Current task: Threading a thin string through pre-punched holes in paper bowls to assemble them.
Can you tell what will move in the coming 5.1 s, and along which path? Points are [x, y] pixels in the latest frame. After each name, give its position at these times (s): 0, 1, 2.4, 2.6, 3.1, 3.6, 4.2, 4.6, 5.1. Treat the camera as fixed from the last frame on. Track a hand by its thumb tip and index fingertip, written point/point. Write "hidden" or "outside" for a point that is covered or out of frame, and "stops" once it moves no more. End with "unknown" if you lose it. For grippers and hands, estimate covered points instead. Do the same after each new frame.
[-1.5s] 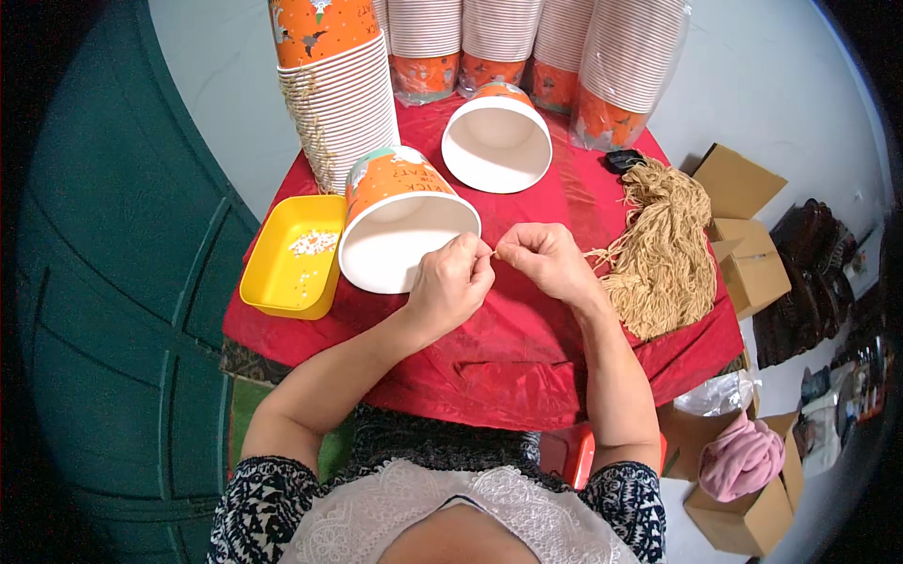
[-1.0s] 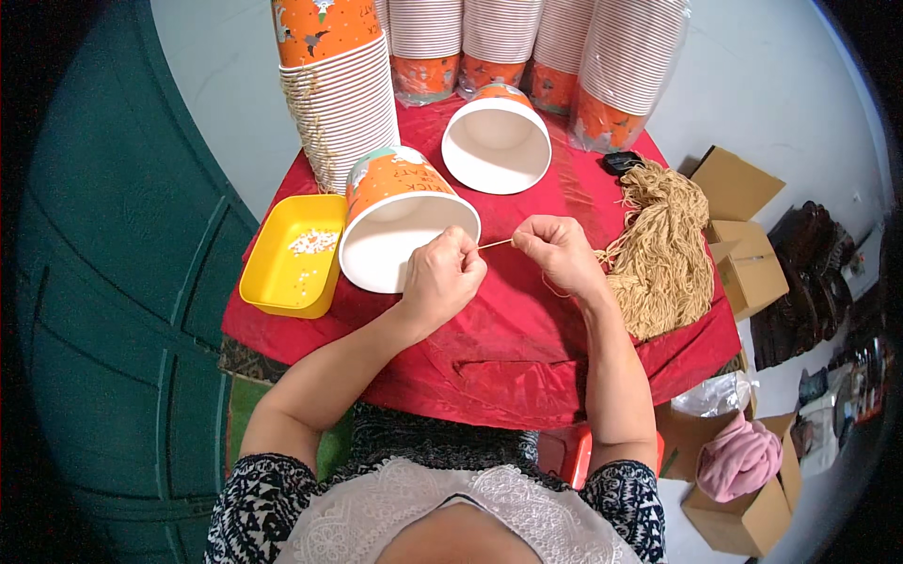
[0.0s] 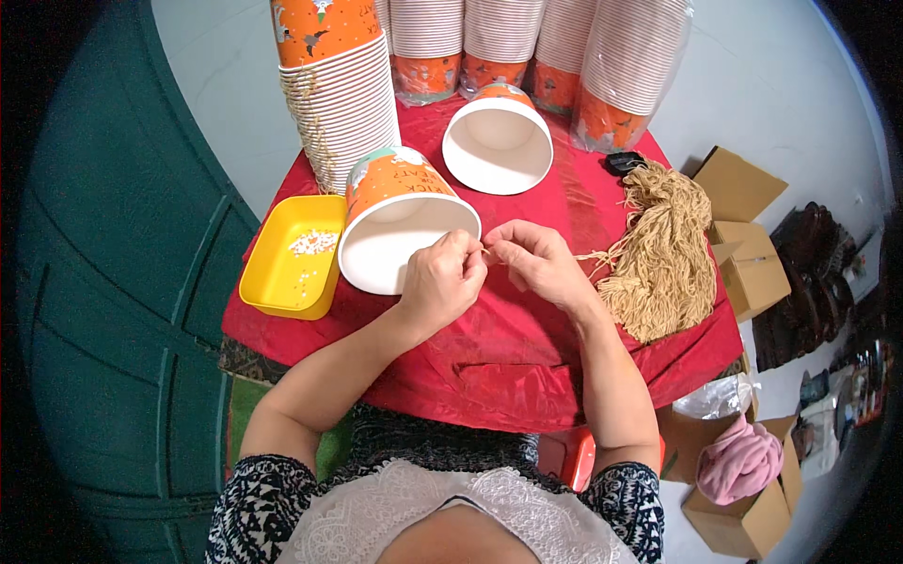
orange printed paper bowl: [405, 220] [411, 218] [414, 224] [430, 254] [445, 275] stops
thin tan string: [488, 252] [519, 248] [526, 273] [523, 289] [574, 312] [553, 343] [547, 345] [557, 338] [567, 313]
left hand: [475, 255]/[469, 251] [465, 269]/[447, 258] [422, 257]/[425, 247] [434, 286]/[439, 276] [446, 283]/[439, 277] [486, 329]/[463, 367] [455, 357]/[445, 361] [461, 329]/[453, 334] [445, 239]/[445, 238]
right hand: [497, 243]/[491, 247] [517, 223]/[517, 234] [528, 279]/[528, 284] [524, 295]/[524, 301] [510, 307]/[508, 311] [483, 353]/[489, 357] [465, 365]/[462, 366] [487, 344]/[487, 351] [497, 303]/[497, 311]

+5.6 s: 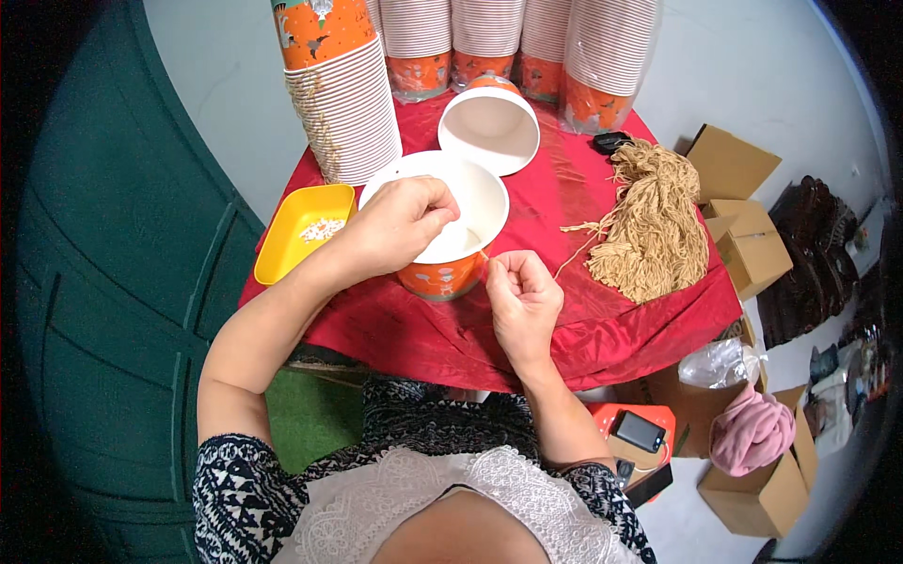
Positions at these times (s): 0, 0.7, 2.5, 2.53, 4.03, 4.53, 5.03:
orange printed paper bowl: [439, 230] [437, 232] [428, 199] [429, 200] [423, 206] stops
thin tan string: [559, 272] [557, 272] [515, 298] [515, 299] [479, 273] stops
left hand: [445, 215]/[447, 216] [468, 249]/[478, 250] [467, 237]/[469, 244] [469, 236]/[471, 243] [469, 256]/[467, 255] [471, 249]/[468, 250] [467, 247]/[467, 250]

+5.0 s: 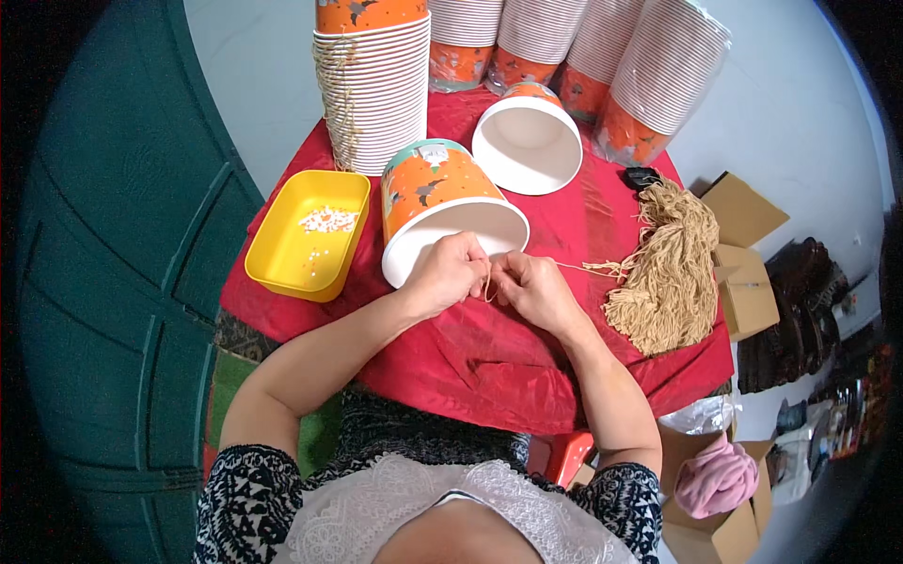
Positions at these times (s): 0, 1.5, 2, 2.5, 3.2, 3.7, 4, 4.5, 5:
thin tan string: [490, 292] [484, 301] [483, 295] [485, 297] [490, 273] [495, 271] [493, 266] [504, 268] [506, 266]
left hand: [482, 265]/[481, 268] [471, 260]/[473, 252] [479, 257]/[467, 249] [481, 261]/[467, 256] [475, 259]/[466, 263] [483, 255]/[475, 262] stops
right hand: [495, 272]/[499, 277] [495, 259]/[492, 252] [498, 257]/[492, 237] [494, 261]/[493, 260] [504, 276]/[503, 271] [506, 274]/[501, 265] [501, 270]/[499, 282] [521, 271]/[519, 274] [526, 245]/[531, 245]

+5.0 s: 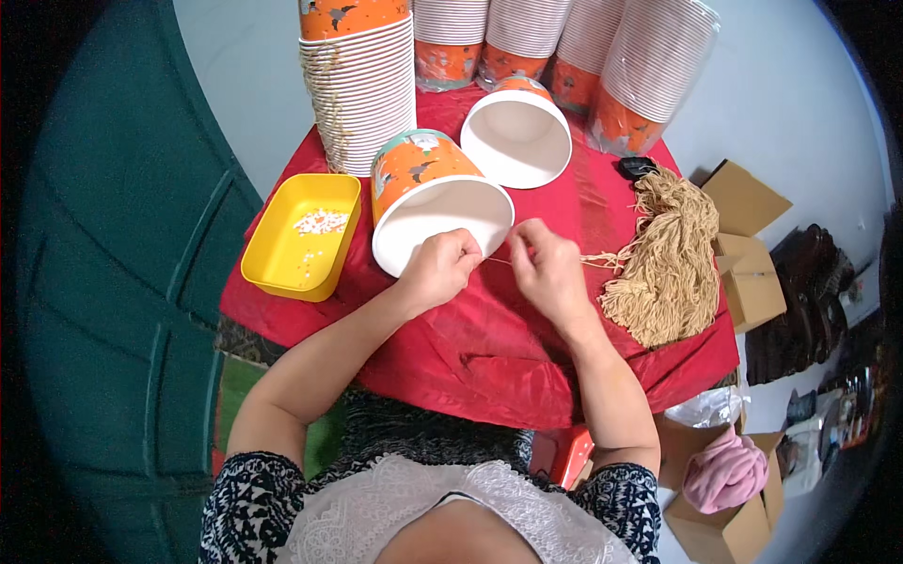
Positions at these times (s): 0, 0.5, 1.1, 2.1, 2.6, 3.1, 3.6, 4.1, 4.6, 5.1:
thin tan string: [499, 261] [548, 262] [550, 262] [551, 263] [548, 262] [552, 263] [553, 263] [553, 259] [487, 265] [491, 255]
right hand: [517, 239]/[522, 238] [487, 262]/[490, 254] [482, 258]/[482, 255] [481, 257]/[484, 253] [480, 264]/[481, 261] [484, 258]/[479, 262] [486, 258]/[482, 268] [492, 256]/[495, 263] [502, 266]/[502, 267] [499, 238]/[497, 247]

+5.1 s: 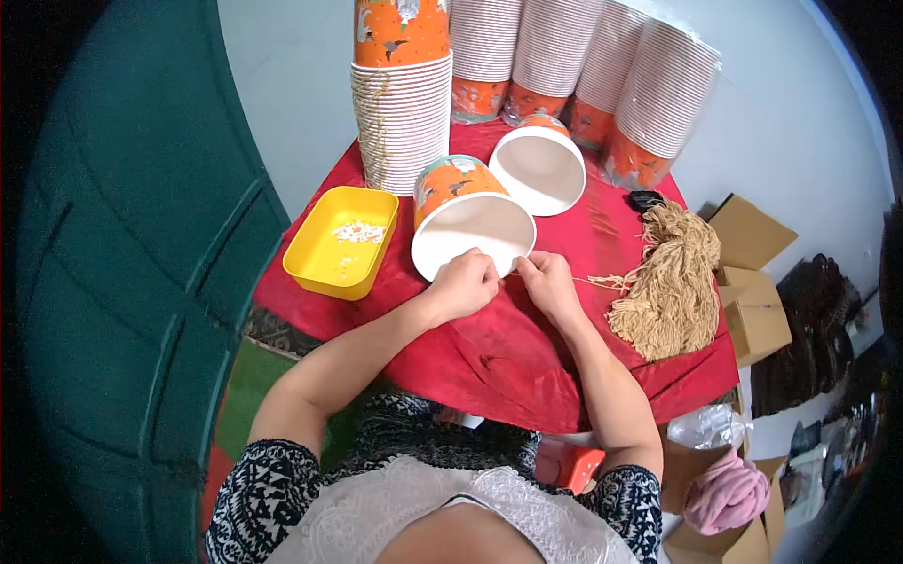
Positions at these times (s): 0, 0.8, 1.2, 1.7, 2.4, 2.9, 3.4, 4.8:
orange printed paper bowl: [470, 219] [485, 298] [473, 289] [522, 251] [485, 249] [486, 253] [486, 253] [479, 260]
thin tan string: [511, 275] [540, 293] [544, 294] [578, 217] [573, 306] [560, 295] [539, 287] [548, 274]
left hand: [493, 284]/[489, 284] [429, 312]/[513, 280] [457, 334]/[445, 325] [512, 307]/[505, 298] [525, 297]/[550, 269] [517, 349]/[521, 320] [523, 355]/[517, 354] [475, 301]/[470, 298]
right hand: [519, 260]/[516, 269] [528, 287]/[519, 292] [532, 262]/[525, 273] [601, 220]/[592, 231] [618, 342]/[592, 336] [635, 336]/[608, 326] [579, 343]/[591, 310] [575, 305]/[580, 310]

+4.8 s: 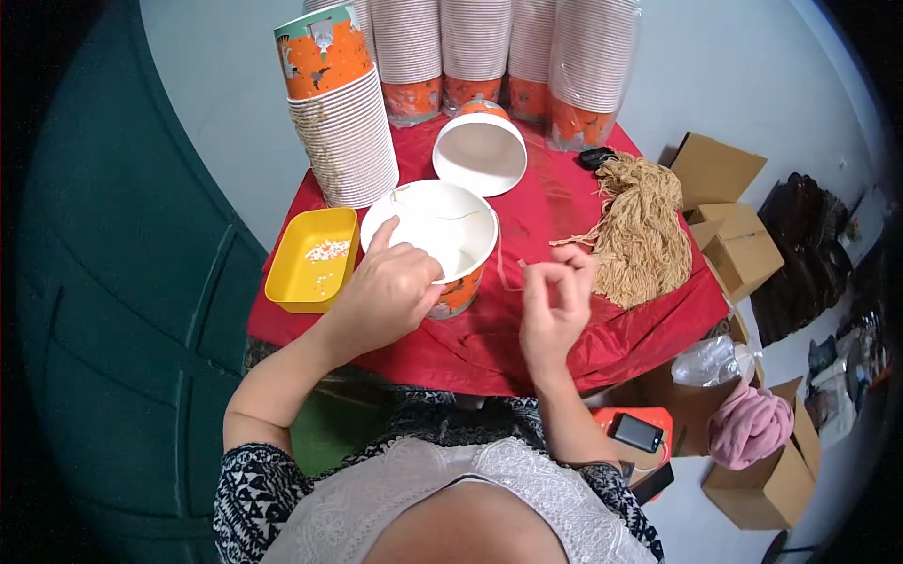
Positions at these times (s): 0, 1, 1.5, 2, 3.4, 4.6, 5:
orange printed paper bowl: [433, 248] [434, 248] [434, 248] [433, 248] [434, 249] [434, 249] [440, 163]
thin tan string: [498, 247] [497, 239] [496, 251] [488, 264] [492, 250] [484, 248] [469, 207]
left hand: [436, 286]/[431, 284] [454, 266]/[463, 269] [458, 272]/[471, 269] [465, 269]/[459, 273] [479, 263]/[476, 264] [472, 267]/[471, 266] [462, 226]/[458, 226]
right hand: [531, 269]/[536, 273] [486, 284]/[495, 291] [479, 280]/[488, 287] [484, 279]/[487, 279] [510, 252]/[504, 239] [487, 277]/[487, 266] [478, 235]/[483, 232]

